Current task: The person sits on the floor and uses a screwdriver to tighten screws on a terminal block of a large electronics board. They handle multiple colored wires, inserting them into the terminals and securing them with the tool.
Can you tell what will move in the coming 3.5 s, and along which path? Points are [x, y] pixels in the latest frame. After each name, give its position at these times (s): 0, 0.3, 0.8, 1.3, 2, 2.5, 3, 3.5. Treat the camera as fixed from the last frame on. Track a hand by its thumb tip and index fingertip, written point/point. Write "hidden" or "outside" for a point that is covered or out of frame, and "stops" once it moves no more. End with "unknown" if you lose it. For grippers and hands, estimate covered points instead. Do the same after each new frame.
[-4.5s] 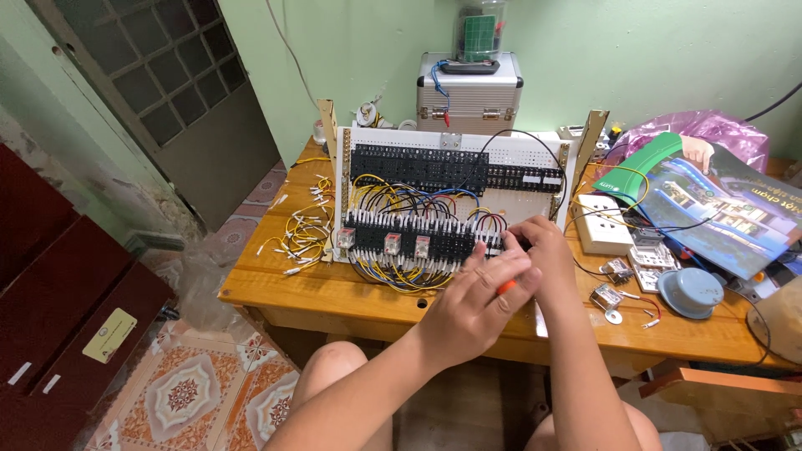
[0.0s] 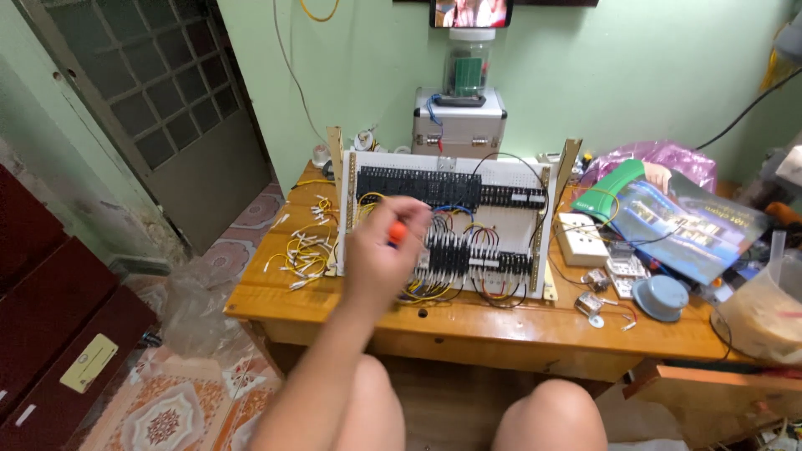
orange and blue screwdriver: [396, 236] [452, 289] [449, 300] [440, 301] [434, 296] [486, 266] [515, 288] [511, 287]
short dark red wire: hidden hidden [492, 290] [484, 281] [532, 232] [512, 238] stops
left hand: [424, 218]/[423, 212] [475, 281]/[478, 278] [480, 301]/[480, 290] [468, 293]/[470, 285] [442, 290]/[448, 258] [509, 268]/[500, 256] [526, 301]/[540, 292] [515, 308]/[530, 307]
right hand: [554, 433]/[565, 412] [499, 288]/[497, 260] [513, 279]/[502, 278] [471, 285]/[464, 286] [506, 237]/[507, 237] [501, 243]/[503, 239] stops

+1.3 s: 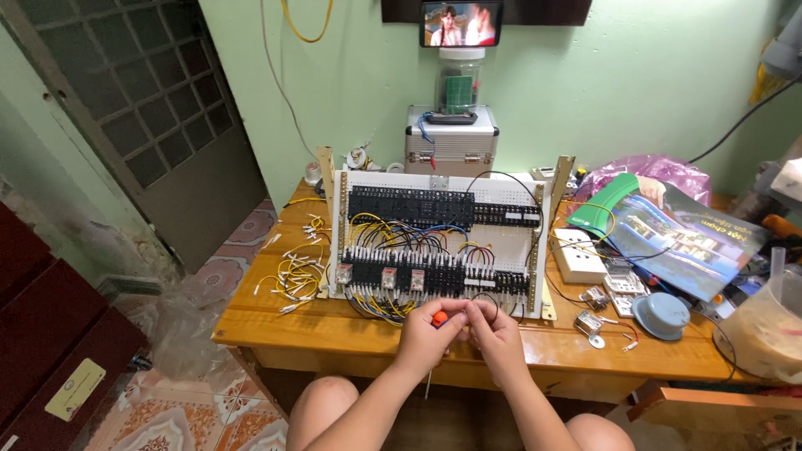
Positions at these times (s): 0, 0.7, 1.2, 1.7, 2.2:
orange and blue screwdriver: [437, 326] [431, 321] [484, 291] [514, 314] [511, 312]
short dark red wire: [482, 303] [529, 252] [510, 258] stops
left hand: [467, 316]/[468, 308] [439, 315]/[445, 281] [508, 293]/[498, 281] [527, 328]/[540, 318] [515, 335]/[531, 334]
right hand: [469, 308]/[462, 309] [503, 258]/[504, 258] [499, 263]/[501, 259] stops

